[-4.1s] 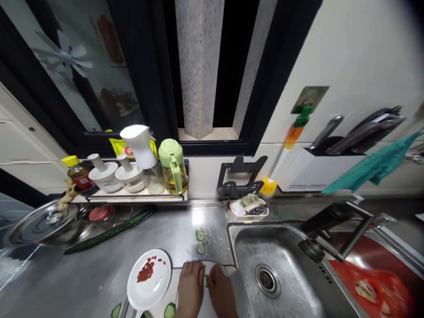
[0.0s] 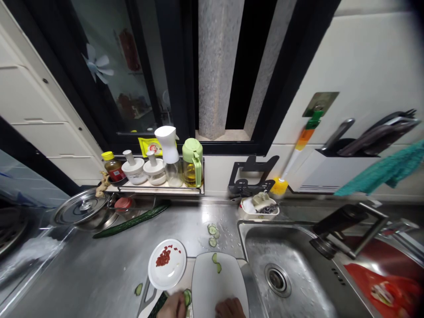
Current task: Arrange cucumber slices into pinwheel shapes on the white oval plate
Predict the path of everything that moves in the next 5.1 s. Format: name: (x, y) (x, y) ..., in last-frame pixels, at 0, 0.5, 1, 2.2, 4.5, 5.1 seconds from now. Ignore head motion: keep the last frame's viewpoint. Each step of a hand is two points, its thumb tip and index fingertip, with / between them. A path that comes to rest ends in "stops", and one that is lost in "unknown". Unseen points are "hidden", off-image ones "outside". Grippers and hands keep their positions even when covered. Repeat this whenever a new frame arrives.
cucumber half slice: hidden (201, 297) (211, 299) (215, 266) stops
cucumber half slice: hidden (204, 297) (215, 299) (220, 257) stops

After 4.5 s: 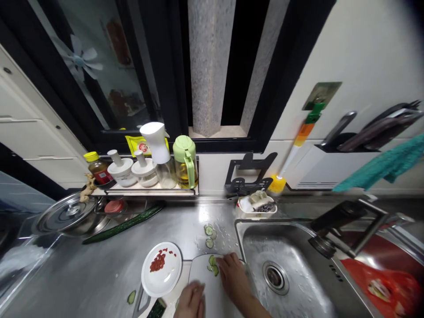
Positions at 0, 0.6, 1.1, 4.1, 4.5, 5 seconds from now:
cucumber half slice: hidden hidden hidden outside outside (238, 301)
cucumber half slice: hidden hidden hidden outside outside (234, 311)
left hand: (197, 296)/(203, 284) (210, 283)/(213, 269) (208, 281)/(212, 269) (204, 314)/outside (220, 303)/(223, 316) (233, 309)/(229, 310)
right hand: (221, 266)/(215, 262) (217, 268)/(213, 262) (218, 270)/(212, 259) (210, 313)/(207, 312) outside (244, 305)/(239, 304)

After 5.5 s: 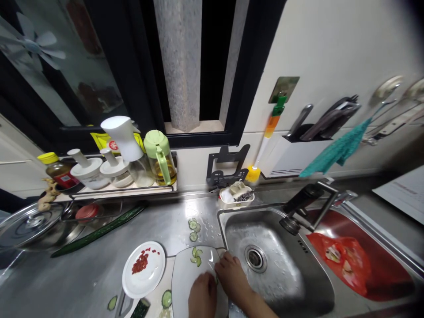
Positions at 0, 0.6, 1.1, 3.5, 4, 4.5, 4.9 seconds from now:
cucumber half slice: hidden hidden hidden (185, 307) (199, 295) (211, 285) (213, 276)
cucumber half slice: hidden hidden hidden (187, 305) (200, 295) (211, 287) (219, 281)
left hand: (210, 279)/(215, 285) (210, 280)/(215, 284) (211, 280)/(215, 285) (183, 297)/(184, 300) (204, 303)/(204, 304) (211, 285)/(210, 286) (209, 274)/(212, 276)
right hand: (218, 270)/(217, 273) (227, 277)/(223, 275) (234, 292)/(220, 275) (191, 299)/(188, 301) (209, 311)/(207, 317) unknown

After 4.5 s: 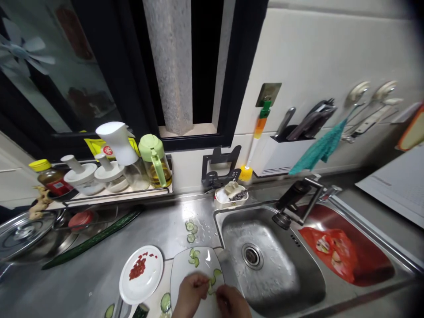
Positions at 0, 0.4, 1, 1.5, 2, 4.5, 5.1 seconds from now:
cucumber half slice: (209, 284) (211, 275) (212, 274) (212, 275) (212, 274) (211, 272) (211, 272)
cucumber half slice: (209, 286) (217, 279) (217, 278) (218, 278) hidden (217, 281) (217, 281)
cucumber half slice: hidden hidden hidden hidden hidden (169, 304) (188, 309)
cucumber half slice: hidden hidden hidden hidden hidden (169, 306) (192, 312)
left hand: (209, 283)/(208, 284) (207, 273)/(210, 275) (207, 272)/(212, 274) (208, 273)/(212, 275) (208, 272)/(211, 275) (163, 305)/(166, 310) (185, 294)/(190, 311)

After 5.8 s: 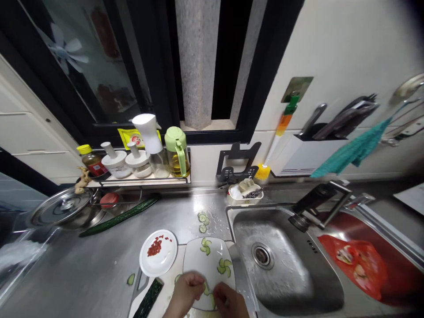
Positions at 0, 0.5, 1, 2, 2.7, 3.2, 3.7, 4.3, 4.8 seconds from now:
cucumber half slice: hidden hidden hidden hidden (179, 282) (189, 290) (199, 290) (203, 293) (205, 295)
cucumber half slice: hidden hidden hidden hidden (181, 282) (191, 291) (202, 289) (209, 287) (210, 289)
left hand: (206, 286)/(203, 283) (201, 284)/(206, 283) (201, 283)/(206, 280) (177, 281)/(179, 277) (175, 281)/(179, 283) (187, 287)/(187, 291) (200, 273)/(200, 284) (204, 287)/(201, 290) (202, 291)/(203, 296)
right hand: (218, 295)/(215, 300) (217, 297)/(211, 300) (216, 297)/(211, 299) (223, 302)/(218, 305) unknown

